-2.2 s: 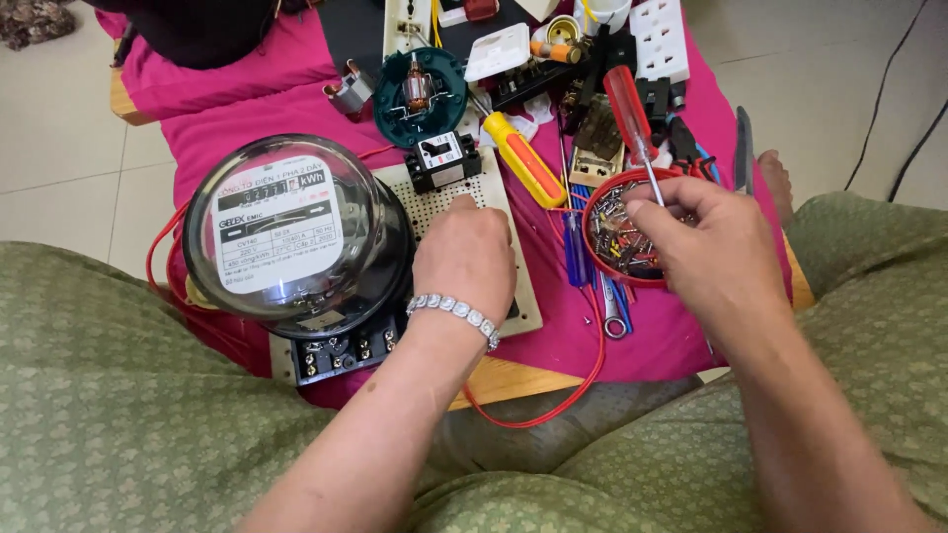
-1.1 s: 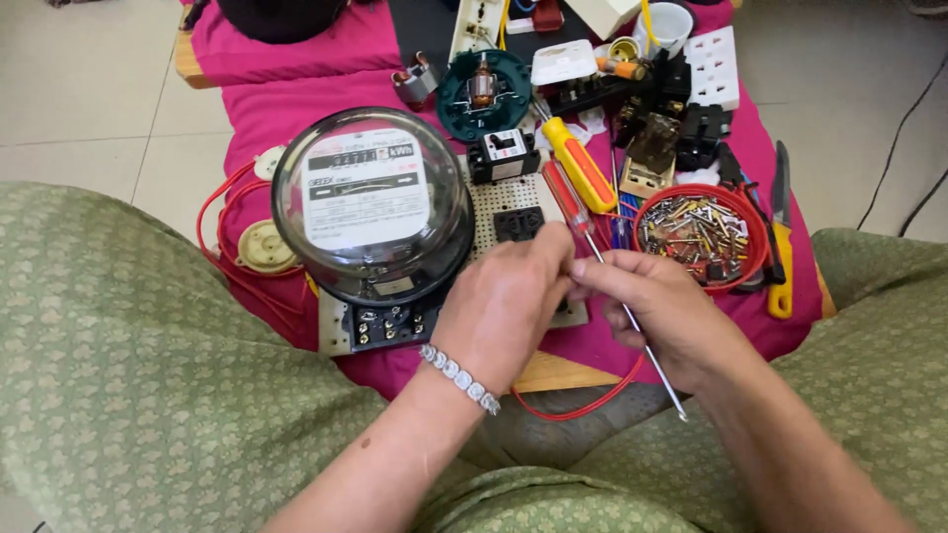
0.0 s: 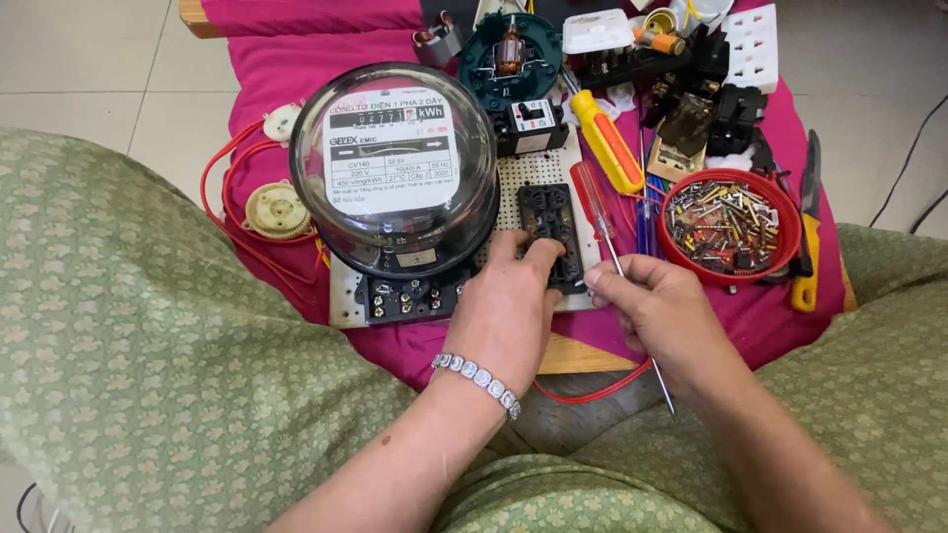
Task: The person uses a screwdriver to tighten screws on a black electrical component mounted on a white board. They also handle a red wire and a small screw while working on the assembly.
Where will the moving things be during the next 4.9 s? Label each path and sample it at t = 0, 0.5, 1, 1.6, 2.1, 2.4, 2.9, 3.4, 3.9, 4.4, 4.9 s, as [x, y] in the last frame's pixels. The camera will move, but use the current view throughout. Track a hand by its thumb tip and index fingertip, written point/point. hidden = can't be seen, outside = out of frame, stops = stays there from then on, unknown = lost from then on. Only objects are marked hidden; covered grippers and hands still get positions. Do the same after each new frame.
red-handled screwdriver: [613, 258] [607, 254] [601, 256] [672, 198] [752, 151] [748, 161] [721, 166] [698, 181] [697, 179] [690, 177] [687, 176]
left hand: [552, 296]/[557, 254] [552, 296]/[555, 254] [549, 297]/[556, 253] [567, 302]/[558, 248] [574, 303]/[576, 255] [571, 299]/[572, 262] [569, 300]/[574, 264] [571, 298]/[570, 276] stops
right hand: [596, 278]/[592, 282] [594, 281]/[590, 282] [588, 287]/[587, 283] [668, 207]/[641, 222] [710, 173]/[695, 175] [696, 183]/[685, 180] [671, 194]/[659, 184] [657, 213]/[640, 189] [642, 229]/[637, 189] [637, 232]/[639, 198] [621, 228]/[639, 210]

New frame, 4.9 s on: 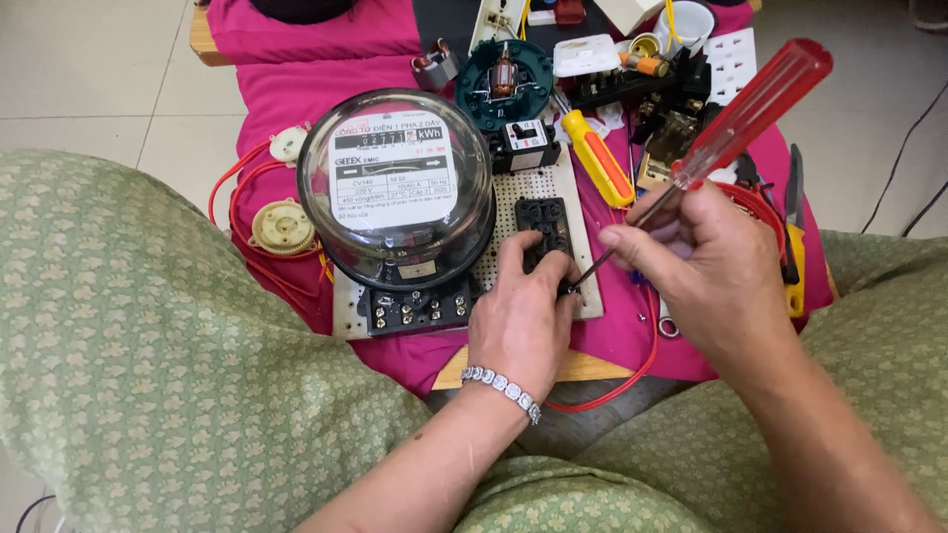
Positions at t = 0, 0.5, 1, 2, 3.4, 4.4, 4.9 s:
red-handled screwdriver: [674, 188] [657, 186] [665, 187] [672, 200] [661, 178] [660, 182] [651, 158]
left hand: [566, 306]/[564, 280] [565, 308]/[564, 280] [566, 308]/[564, 278] [564, 314]/[568, 279] [573, 309]/[572, 291] stops
right hand: [614, 237]/[630, 220] [606, 248]/[612, 234] [604, 251]/[607, 244] [604, 257]/[615, 252] [709, 51]/outside outside/[668, 17] [675, 15]/[601, 30]

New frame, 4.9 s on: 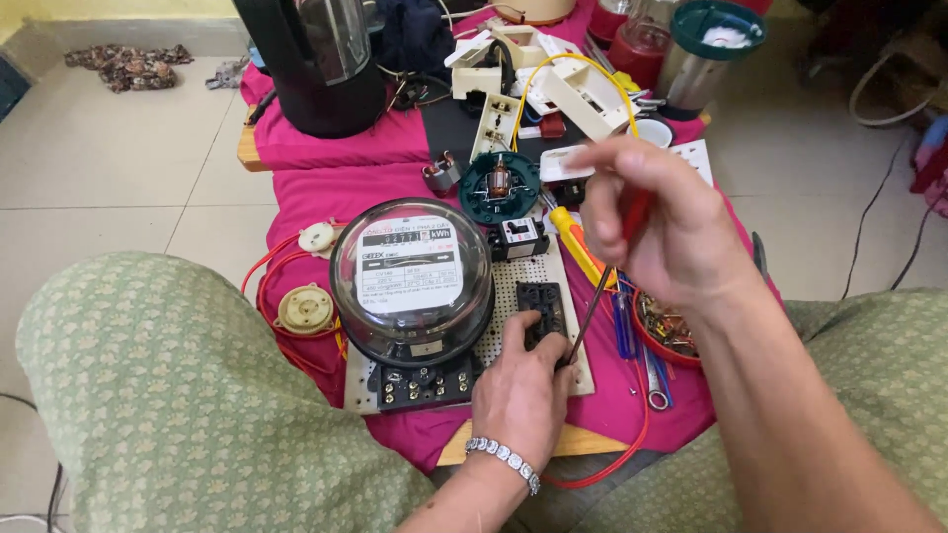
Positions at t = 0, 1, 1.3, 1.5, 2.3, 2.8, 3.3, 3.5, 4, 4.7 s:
red-handled screwdriver: [616, 255] [615, 271] [665, 284] [768, 268] [587, 296] [588, 298] [586, 300] [584, 299] [586, 297] [633, 344]
left hand: [563, 378]/[561, 362] [560, 385]/[559, 366] [554, 386]/[557, 339] [555, 395]/[537, 311] [549, 381]/[511, 312] [527, 384]/[510, 310] [530, 382]/[508, 313] [531, 382]/[512, 314] [548, 385]/[512, 314] [401, 406]/[346, 380]
right hand: [626, 154]/[573, 160] [636, 135]/[592, 161] [756, 143]/[708, 174] [881, 108]/[830, 134] [563, 309]/[563, 289] [564, 312]/[564, 290] [562, 311]/[562, 285] [564, 312]/[554, 285] [566, 313]/[554, 286] [567, 283]/[577, 290]

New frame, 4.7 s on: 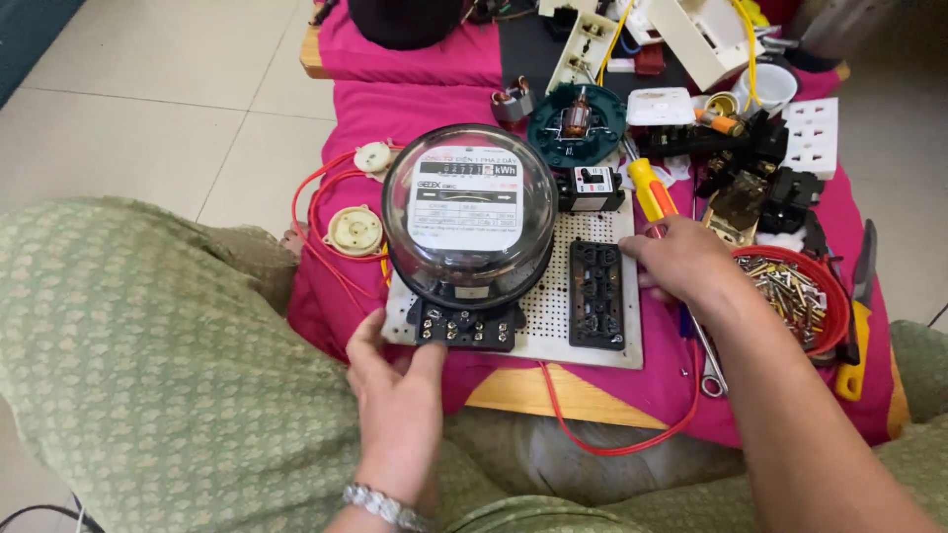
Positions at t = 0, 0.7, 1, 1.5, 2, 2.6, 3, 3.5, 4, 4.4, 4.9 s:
red-handled screwdriver: [693, 323] [700, 325] [688, 321] [675, 270] [628, 202] [667, 240] [677, 258] [678, 265] [668, 281] stops
black socket block: [595, 295] [595, 295] [595, 295] [595, 295] [605, 305] [607, 349] [598, 360] [577, 345] [549, 340] [555, 330] [550, 326]
white board with electric meter: [515, 274] [521, 278] [516, 274] [519, 276] [522, 278] [532, 304] [535, 305] [526, 284] [511, 274] [521, 267] [516, 263]
small silver screw: [616, 339] [616, 339] [616, 339] [616, 339] [624, 350] [614, 403] [595, 415] [560, 392] [522, 382] [525, 370] [517, 362]
left hand: [436, 349]/[383, 314] [383, 334]/[401, 327] [386, 334]/[402, 326] [382, 328]/[410, 318] [383, 325]/[409, 313] [385, 312]/[401, 304] [382, 276]/[387, 276] [396, 223]/[394, 239] [387, 203]/[380, 217] [418, 185]/[409, 203] [431, 195]/[416, 197]
right hand: [629, 246]/[639, 256] [623, 232]/[631, 256] [624, 232]/[628, 256] [648, 206]/[647, 200] [629, 226]/[628, 187] [645, 273]/[655, 228] [659, 286]/[665, 258] [641, 295]/[660, 270] [632, 304]/[659, 276] [640, 303]/[671, 273] [632, 302]/[667, 272]

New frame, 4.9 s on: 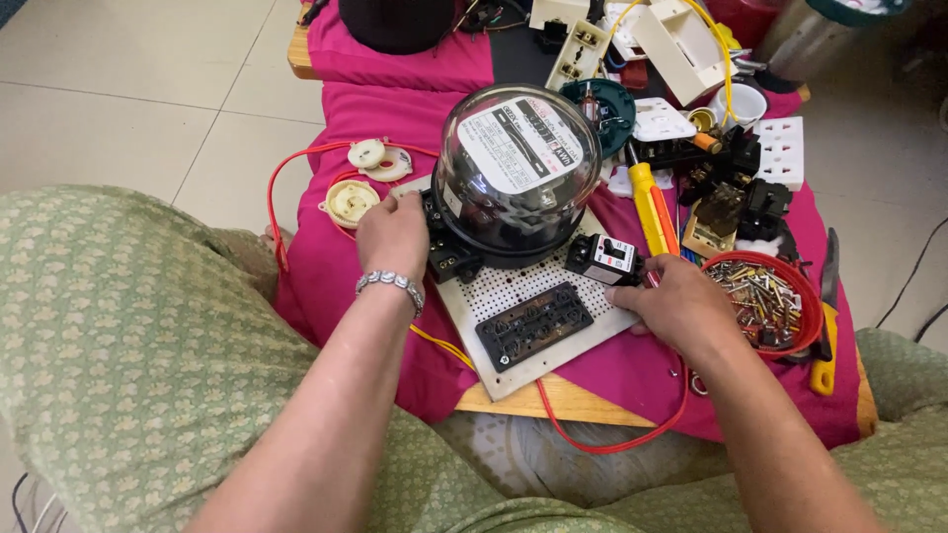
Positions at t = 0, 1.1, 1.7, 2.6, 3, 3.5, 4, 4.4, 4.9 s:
red-handled screwdriver: [653, 280] [660, 278] [659, 280] [608, 308] [592, 303] [592, 303] [601, 303] [600, 307] [598, 315]
small white plastic gear: [367, 152] [322, 122] [377, 141] stops
left hand: [417, 195]/[401, 199] [328, 133]/[309, 124] [366, 159]/[358, 126] [508, 375]/[480, 311] [501, 373]/[475, 309] [503, 371]/[473, 314] [500, 374]/[470, 313] [547, 350]/[519, 278] [543, 341]/[526, 285]
right hand: [614, 301]/[647, 272] [617, 296]/[645, 283] [617, 300]/[643, 282] [584, 339]/[578, 268] [572, 336]/[566, 272] [572, 339]/[568, 274] [576, 338]/[574, 272] [582, 342]/[575, 281] [580, 336]/[572, 282]

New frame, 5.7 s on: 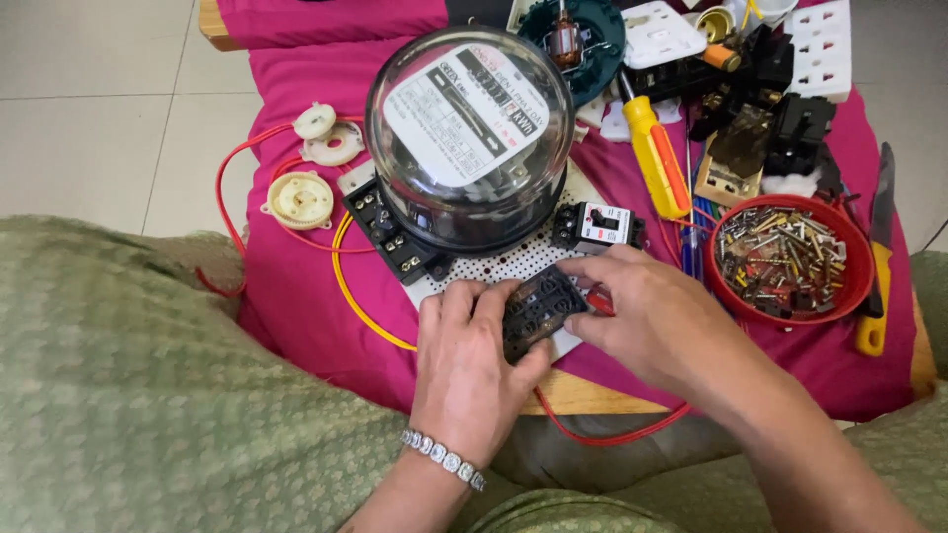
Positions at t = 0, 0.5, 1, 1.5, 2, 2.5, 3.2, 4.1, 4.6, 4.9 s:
red-handled screwdriver: [601, 303] [777, 272] [732, 190] [851, 253] hidden hidden hidden hidden hidden hidden
right hand: [580, 327]/[569, 269] [749, 130]/[721, 141] [755, 76]/[738, 75] [826, 100]/[782, 122] [809, 252]/[753, 232] [771, 251]/[747, 254] [788, 283]/[758, 291] [805, 298]/[773, 303] [808, 303]/[772, 310] [826, 285]/[800, 286]

